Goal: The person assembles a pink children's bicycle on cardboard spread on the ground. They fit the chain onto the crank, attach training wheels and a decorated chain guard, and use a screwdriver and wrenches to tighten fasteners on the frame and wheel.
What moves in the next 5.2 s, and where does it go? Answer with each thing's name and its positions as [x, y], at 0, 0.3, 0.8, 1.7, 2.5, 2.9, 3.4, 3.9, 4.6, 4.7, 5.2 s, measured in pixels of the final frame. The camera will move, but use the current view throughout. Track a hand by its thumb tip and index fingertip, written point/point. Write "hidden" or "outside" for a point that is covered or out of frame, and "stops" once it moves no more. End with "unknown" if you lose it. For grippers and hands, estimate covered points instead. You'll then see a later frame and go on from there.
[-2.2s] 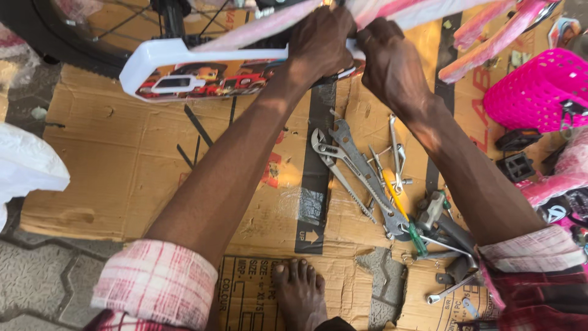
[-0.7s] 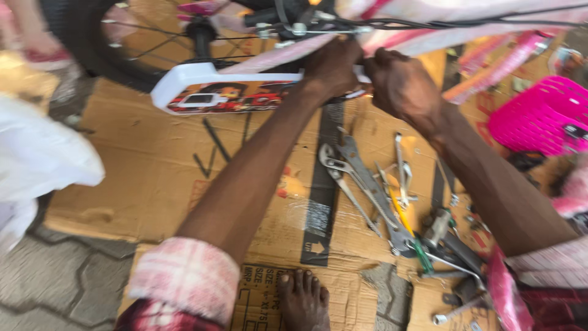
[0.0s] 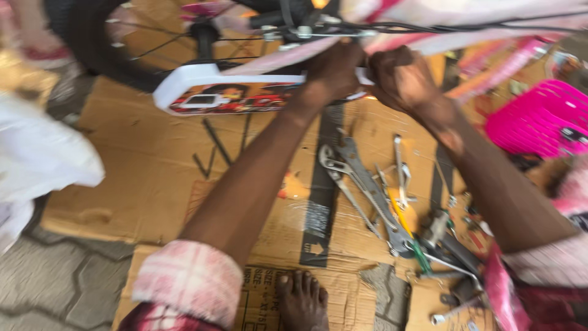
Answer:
yellow screwdriver with green handle: [408, 230] [408, 230] [408, 230] [421, 215] [462, 54] [452, 45] [456, 55] [461, 50] [458, 60] stops
left hand: [370, 84]/[364, 63] [365, 86]/[363, 69] [357, 85]/[359, 66] [362, 87]/[361, 68] [359, 84]/[371, 62] [358, 84]/[370, 63] [354, 85]/[367, 71] [353, 83]/[369, 66] [361, 84]/[360, 68] [360, 84]/[360, 66] [362, 89]/[366, 66]
right hand: [365, 70]/[369, 67] [373, 70]/[370, 63] [367, 69]/[365, 79] [437, 243]/[444, 221] [521, 53]/[500, 46] [500, 47]/[497, 48] [494, 64]/[480, 45] [503, 60]/[482, 43] [490, 74]/[481, 51] [497, 71]/[482, 50] [501, 71]/[486, 51]

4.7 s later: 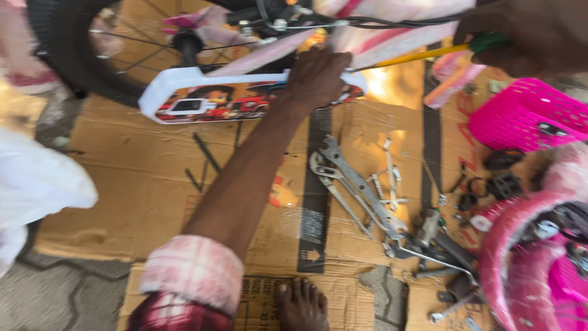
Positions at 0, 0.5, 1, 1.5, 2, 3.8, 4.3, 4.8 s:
yellow screwdriver with green handle: [434, 52] [437, 53] [433, 51] outside outside hidden hidden hidden
pink children's bicycle: [280, 37] [280, 37] [280, 37] [280, 37] [293, 22] hidden hidden hidden
left hand: [344, 85]/[343, 68] [347, 89]/[349, 67] [342, 88]/[351, 67] [349, 88]/[341, 68] [245, 84]/[209, 66] [275, 105]/[255, 79] [330, 89]/[331, 63] [334, 88]/[340, 67]
right hand: [478, 63]/[461, 43] [481, 63]/[465, 45] [480, 57]/[462, 41] outside outside unknown

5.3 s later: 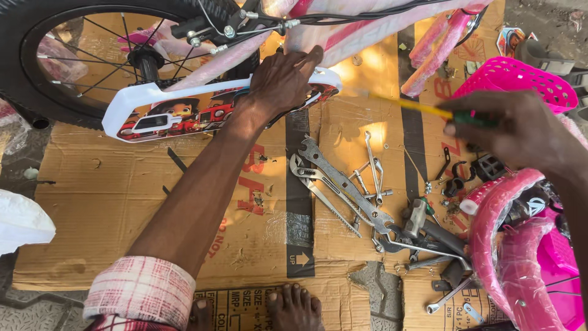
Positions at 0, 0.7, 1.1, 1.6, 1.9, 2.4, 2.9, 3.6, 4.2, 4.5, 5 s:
yellow screwdriver with green handle: [430, 110] [393, 52] [394, 45] [390, 49] [396, 50] [397, 54] [395, 53] [338, 62] [387, 47] [396, 49] [384, 56]
left hand: [308, 87]/[317, 53] [302, 85]/[323, 64] [305, 87]/[322, 64] [308, 86]/[321, 67] [321, 89]/[323, 71] [317, 88]/[324, 69] [315, 83]/[324, 66] [310, 85]/[325, 66] stops
right hand: [445, 135]/[438, 112] [281, 269]/[281, 252] [277, 299]/[284, 290] [278, 305]/[281, 291] [277, 301]/[284, 289] [278, 306]/[281, 291] [280, 305]/[283, 294] [276, 297]/[288, 288] [277, 310]/[279, 297] stops

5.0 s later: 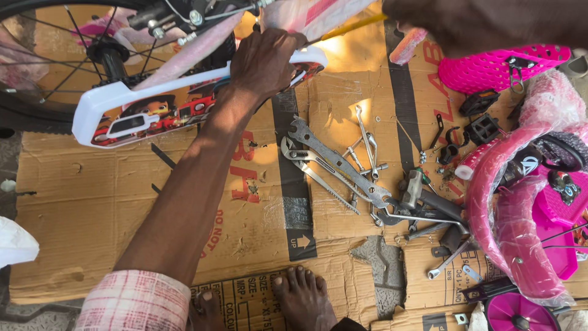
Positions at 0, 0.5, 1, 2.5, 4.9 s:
yellow screwdriver with green handle: [366, 22] [379, 15] [375, 20] [360, 15] hidden
white cartoon chain guard: [198, 101] [199, 100] [198, 103] [198, 98] [197, 84]
pink children's bicycle: [213, 32] [213, 32] [213, 32] [213, 32] [192, 22]
left hand: [289, 66]/[300, 44] [286, 63]/[301, 43] [291, 64]/[296, 46] [284, 62]/[301, 41] [280, 65]/[271, 33]
right hand: [282, 291]/[285, 280] [282, 288]/[284, 276] [284, 293]/[284, 280] [282, 290]/[286, 280] [275, 203]/[289, 181]

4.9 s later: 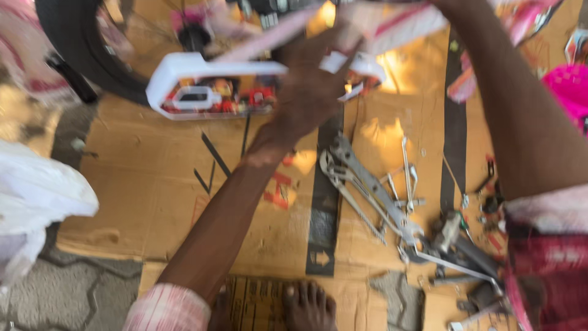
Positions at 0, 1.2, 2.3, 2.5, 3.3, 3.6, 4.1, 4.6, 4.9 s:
yellow screwdriver with green handle: hidden hidden [414, 141] [367, 164] [342, 154] [337, 159] [343, 166] stops
white cartoon chain guard: [262, 87] [270, 89] [247, 66] [244, 64] [250, 71] [251, 70] stops
pink children's bicycle: [276, 32] [274, 45] [245, 81] [239, 89] stops
left hand: [342, 83]/[342, 53] [208, 52]/[189, 76] unknown
right hand: [307, 214]/[325, 196] [295, 304]/[303, 296] [407, 160]/[414, 148] [373, 193]/[379, 178] [341, 201]/[350, 177] [333, 198]/[345, 177] [348, 196]/[343, 181] [356, 194]/[341, 188] [336, 198]/[340, 186]

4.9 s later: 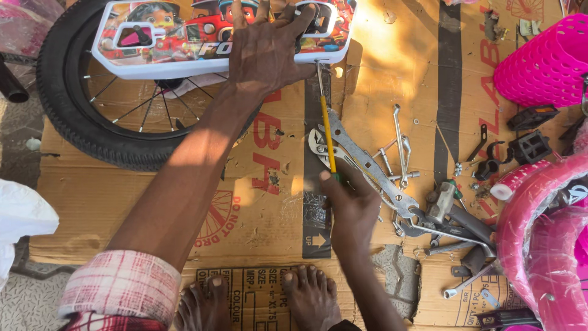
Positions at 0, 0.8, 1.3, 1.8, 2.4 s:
yellow screwdriver with green handle: [330, 143] [328, 137] [334, 144] [327, 138] [342, 134]
right hand: [327, 177]/[330, 163] [327, 175]/[335, 157] [352, 168]/[340, 163] [329, 165]/[329, 149] [356, 149]/[333, 136]

